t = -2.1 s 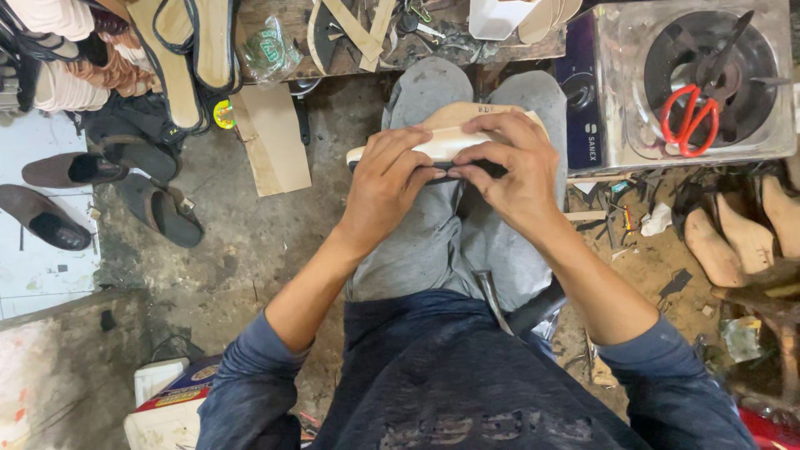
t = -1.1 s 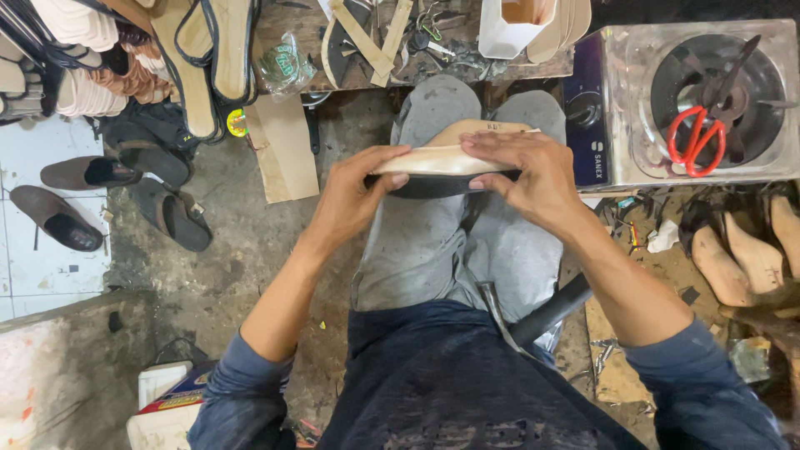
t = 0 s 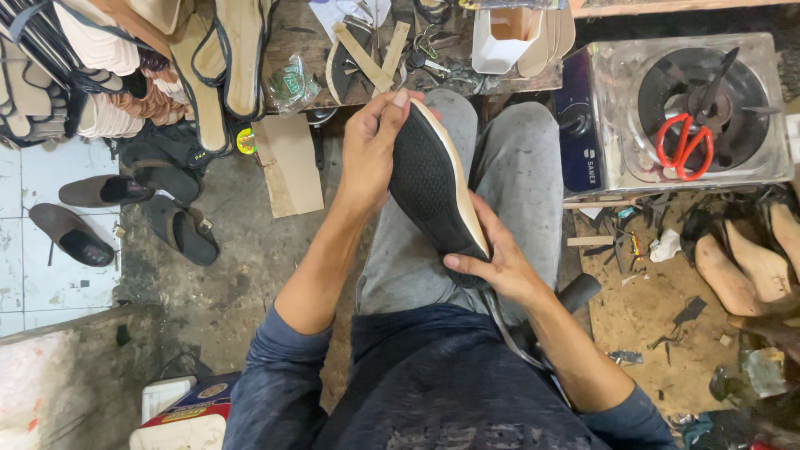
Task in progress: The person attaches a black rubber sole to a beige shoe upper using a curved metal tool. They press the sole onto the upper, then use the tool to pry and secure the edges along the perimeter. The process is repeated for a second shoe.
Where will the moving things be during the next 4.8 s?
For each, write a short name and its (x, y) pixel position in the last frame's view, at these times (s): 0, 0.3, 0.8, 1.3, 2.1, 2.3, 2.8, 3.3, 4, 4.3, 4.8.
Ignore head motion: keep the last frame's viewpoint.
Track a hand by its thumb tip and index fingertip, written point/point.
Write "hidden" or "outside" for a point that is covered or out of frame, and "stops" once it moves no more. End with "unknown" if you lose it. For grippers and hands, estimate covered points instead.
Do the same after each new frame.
beige shoe with black sole on a last: (438, 188) (443, 192) (437, 169) (444, 181) (466, 215) (468, 233) (467, 248) (469, 253) (474, 244) stops
curved cobbler's hammer with black handle: (525, 330) (525, 330) (525, 330) (525, 330) (602, 316) (578, 305) (567, 259) (570, 247) (564, 218) (560, 203) (564, 175)
left hand: (401, 96)/(422, 99) (417, 90)/(434, 100) (375, 98)/(459, 96) (393, 100)/(463, 97) (423, 157)/(492, 148) (460, 196)/(484, 161) (485, 153)/(510, 171) (478, 151)/(501, 190) (476, 149)/(502, 189) (477, 154)/(502, 192) (478, 155)/(503, 194)
right hand: (446, 263)/(460, 190) (447, 271)/(465, 197) (442, 272)/(451, 194) (499, 258)/(468, 240) (564, 298)/(580, 287) (544, 285)/(548, 259) (557, 249)/(542, 232) (534, 241)/(527, 229) (547, 209)/(535, 205) (542, 195)/(532, 189) (530, 175)/(523, 170)

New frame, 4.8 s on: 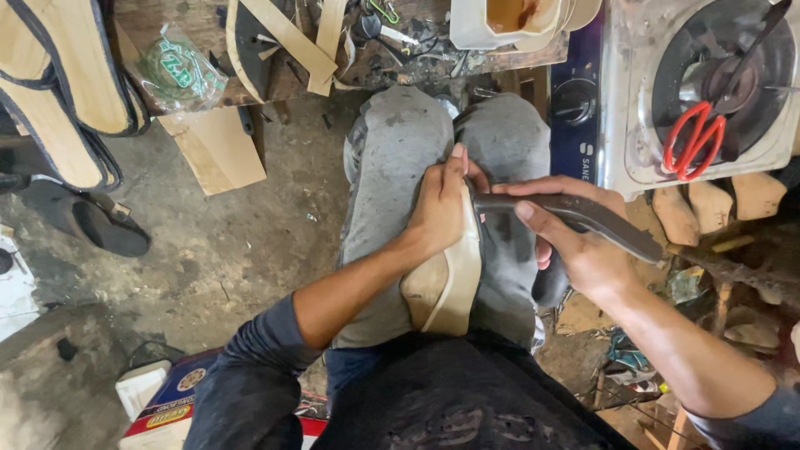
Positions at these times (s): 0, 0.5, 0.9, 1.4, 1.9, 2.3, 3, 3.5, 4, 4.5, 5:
beige shoe with black sole on a last: (452, 265) (452, 268) (437, 255) (530, 277) (460, 259) (399, 208) (484, 251) (506, 260) (509, 199) (543, 194) (548, 248)
curved cobbler's hammer with black handle: (565, 215) (564, 143) (547, 203) (618, 290) (719, 381) (702, 405) (652, 326) (602, 276) (599, 185) (634, 181) (645, 263)
left hand: (454, 149)/(483, 193) (459, 161)/(476, 192) (434, 139)/(472, 156) (573, 196)/(613, 182) (479, 203)/(492, 194) (418, 148)/(429, 146) (510, 201)/(523, 199) (532, 183)/(567, 167) (542, 88)/(555, 103) (581, 76)/(588, 96) (579, 161)/(607, 144)
right hand: (523, 208)/(513, 193) (504, 192)/(493, 187) (515, 199)/(499, 181) (609, 286)/(595, 249) (584, 328)/(570, 301) (561, 333)/(557, 304) (568, 295)/(553, 265) (581, 264)/(562, 233) (615, 186)/(583, 150) (655, 183)/(618, 146) (647, 256)/(619, 217)

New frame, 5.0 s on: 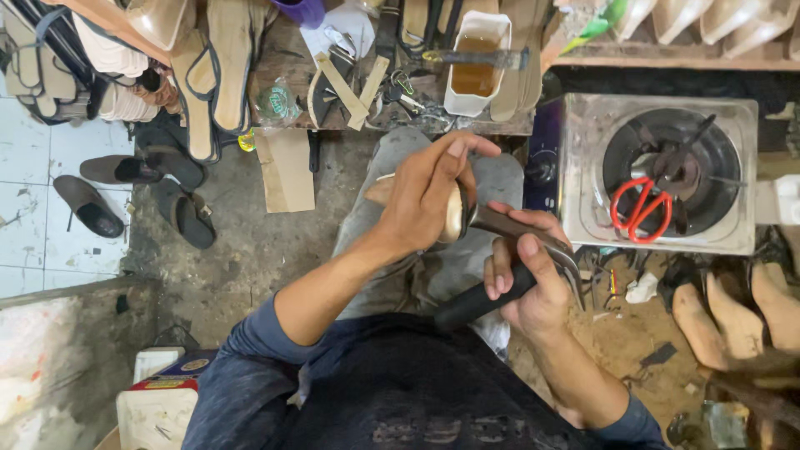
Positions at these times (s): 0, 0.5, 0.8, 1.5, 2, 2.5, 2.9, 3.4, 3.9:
beige shoe with black sole on a last: (450, 212) (358, 218) (386, 216) (416, 238) (426, 240) (430, 235) (431, 232) (433, 236) (434, 242)
curved cobbler's hammer with black handle: (525, 243) (525, 270) (464, 236) (479, 338) (495, 363) (501, 358) (500, 361) (502, 350) (496, 328)
left hand: (456, 145)/(491, 151) (428, 208)/(455, 218) (389, 183)/(362, 149) (420, 238)/(427, 220) (426, 255)/(425, 240) (436, 269)/(422, 242) (439, 274)/(419, 242) (438, 280)/(421, 244) (438, 285)/(426, 248)
right hand: (532, 242)/(519, 216) (488, 269)/(483, 248) (463, 241)/(460, 221) (479, 339)/(477, 313) (465, 351)/(463, 333) (484, 346)/(478, 330) (472, 343)/(476, 329) (477, 332)/(479, 320) (482, 310)/(476, 302)

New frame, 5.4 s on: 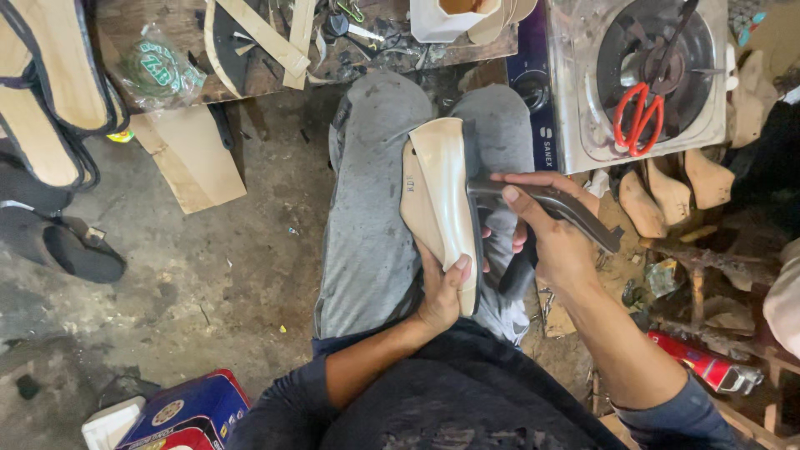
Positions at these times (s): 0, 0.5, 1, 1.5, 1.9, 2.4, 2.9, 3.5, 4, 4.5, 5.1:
beige shoe with black sole on a last: (442, 206) (432, 241) (434, 270) (429, 271) (428, 256) (428, 256) (423, 259) (408, 184) (468, 72) (469, 92) (378, 150)
curved cobbler's hammer with black handle: (540, 206) (539, 249) (532, 266) (523, 283) (528, 244) (525, 237) (530, 236) (495, 399) stops
left hand: (463, 257)/(439, 212) (435, 262)/(435, 222) (438, 225)/(434, 183) (445, 210)/(447, 195) (444, 205)/(445, 191) (441, 207)/(442, 192) (421, 209)/(426, 184) (398, 228)/(375, 153) (479, 55)/(484, 7) (459, 128)/(462, 24) (356, 161)/(373, 122)
right hand: (509, 191)/(508, 183) (519, 238)/(507, 224) (521, 248)/(510, 234) (504, 266)/(500, 252) (504, 243)/(495, 232) (505, 236)/(498, 223) (502, 225)/(494, 214) (489, 346)/(471, 316) outside (578, 36)/(548, 22) (502, 324)/(473, 307)

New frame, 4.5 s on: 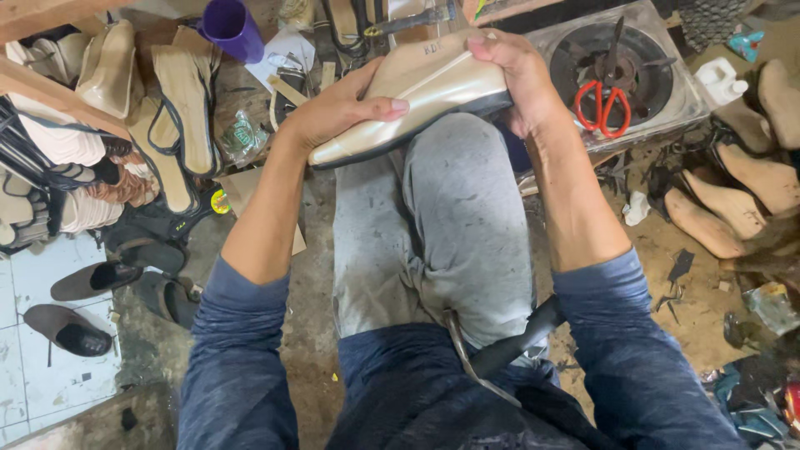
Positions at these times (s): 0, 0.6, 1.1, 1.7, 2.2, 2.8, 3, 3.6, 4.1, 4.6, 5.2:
beige shoe with black sole on a last: (419, 98) (371, 157) (426, 243) (412, 231) (411, 221) (413, 208) (412, 215) (412, 213) (406, 212) (407, 164) (412, 179)
curved cobbler's hammer with black handle: (492, 356) (492, 356) (551, 289) (494, 199) (486, 199) (501, 163) (487, 176) (497, 156) (482, 167) (493, 190) (517, 176)
left hand: (404, 110)/(407, 61) (354, 161)/(369, 142) (421, 245)/(417, 203) (423, 194)/(428, 178) (426, 194)/(431, 180) (427, 186)/(429, 170) (420, 181)/(427, 172) (420, 182)/(423, 177) (402, 162)/(409, 171) (409, 140)/(404, 152) (417, 182)/(404, 189)
right hand: (478, 46)/(463, 47) (498, 291)/(469, 278) (528, 303)/(541, 284) (494, 200)/(484, 194) (489, 206)/(481, 199) (475, 183)/(471, 178) (478, 186)/(469, 184) (476, 176)/(470, 176) (478, 177)/(465, 171) (509, 198)/(492, 178) (497, 196)/(483, 183)

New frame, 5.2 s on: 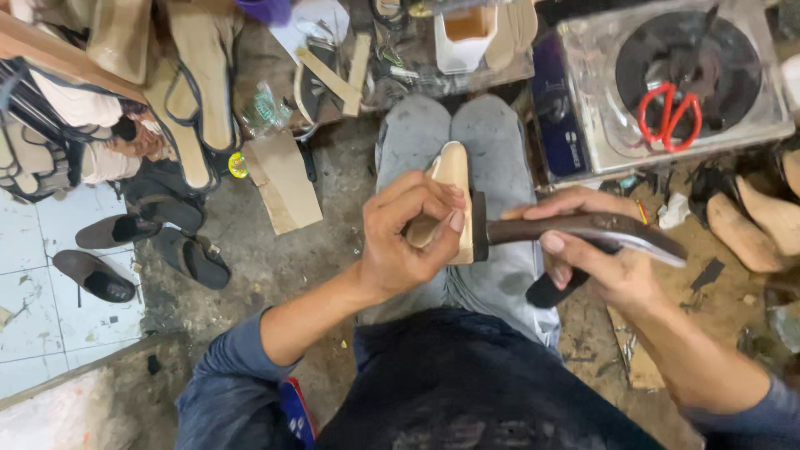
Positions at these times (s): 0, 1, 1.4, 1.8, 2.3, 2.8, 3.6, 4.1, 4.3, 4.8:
beige shoe with black sole on a last: (452, 206) (457, 229) (458, 230) (463, 233) (461, 233) (462, 234) (462, 239) (463, 237) (465, 235) (454, 237)
curved cobbler's hammer with black handle: (578, 235) (558, 309) (556, 291) (554, 255) (543, 270) (541, 241) (539, 192) (559, 191) (562, 182) (547, 236)
left hand: (458, 210)/(443, 217) (450, 250)/(477, 247) (455, 252)/(481, 249) (459, 256)/(467, 242) (461, 261)/(464, 244) (465, 263)/(467, 247) (466, 260)/(477, 250) (465, 262)/(479, 249) (465, 260)/(480, 249) (450, 258)/(467, 244)
right hand: (545, 234)/(530, 214) (528, 298)/(522, 289) (523, 283)/(521, 273) (505, 272)/(503, 264) (515, 256)/(516, 249) (509, 226)/(512, 222) (484, 197)/(486, 190) (508, 186)/(510, 175) (497, 189)/(497, 180) (507, 235)/(508, 214)

